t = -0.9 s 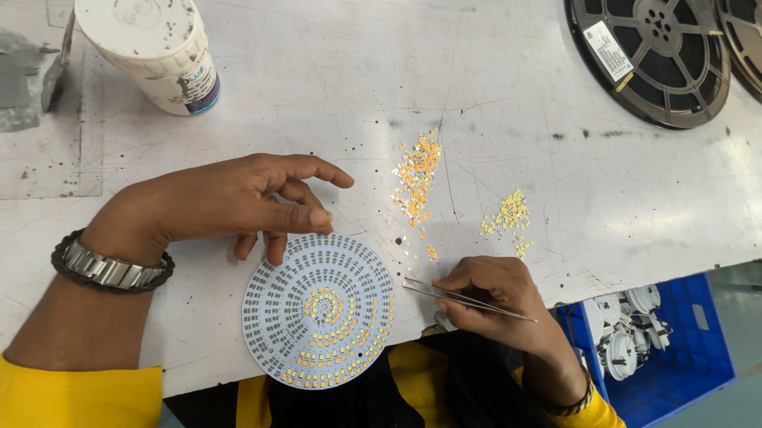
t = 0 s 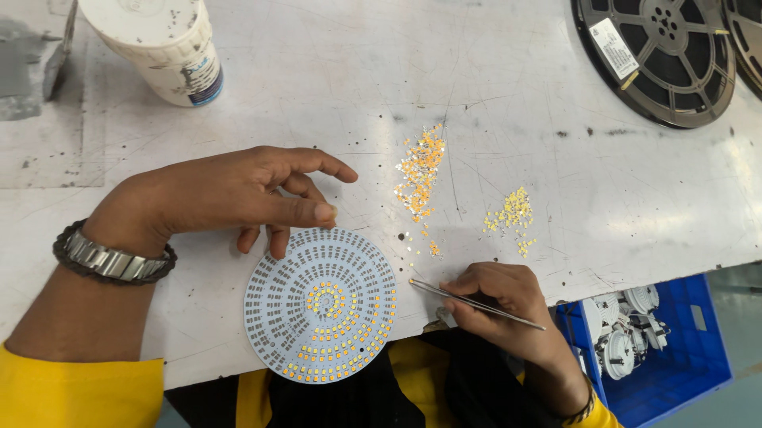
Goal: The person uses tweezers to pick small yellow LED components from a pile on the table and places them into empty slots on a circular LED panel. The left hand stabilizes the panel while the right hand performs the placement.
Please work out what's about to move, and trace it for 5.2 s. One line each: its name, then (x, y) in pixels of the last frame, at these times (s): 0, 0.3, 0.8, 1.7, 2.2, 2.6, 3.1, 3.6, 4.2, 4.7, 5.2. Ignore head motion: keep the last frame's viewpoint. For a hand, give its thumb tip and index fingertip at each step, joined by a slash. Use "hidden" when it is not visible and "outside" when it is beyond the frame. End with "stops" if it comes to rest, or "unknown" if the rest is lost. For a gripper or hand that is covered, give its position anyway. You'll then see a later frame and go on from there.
metal tweezers: (477, 304) (463, 307) (453, 302) (497, 327) (474, 271) (472, 283) (471, 285) (473, 302) (441, 324) (493, 265) (481, 268)
small yellow LED chip: (411, 281) (391, 304) (384, 302) hidden hidden hidden hidden hidden hidden hidden hidden
small yellow LED chip: hidden hidden hidden hidden hidden hidden (427, 262) (404, 271) (373, 307) hidden hidden
left hand: (340, 214)/(353, 175) (347, 229)/(369, 188) (357, 225)/(365, 184) (343, 220)/(357, 180) (320, 213)/(345, 184) (326, 228)/(343, 198) (325, 230)/(343, 197) (329, 223)/(355, 182) (348, 210)/(360, 175) (332, 221)/(350, 184) (326, 226)/(345, 193)
right hand: (449, 306)/(454, 295) (436, 317)/(439, 306) (430, 314)/(426, 299) (466, 326)/(462, 304) (448, 263)/(452, 259) (444, 274)/(453, 265) (443, 279)/(452, 268) (439, 297)/(447, 293) (411, 329)/(417, 312) (466, 259)/(468, 253) (454, 265)/(458, 255)

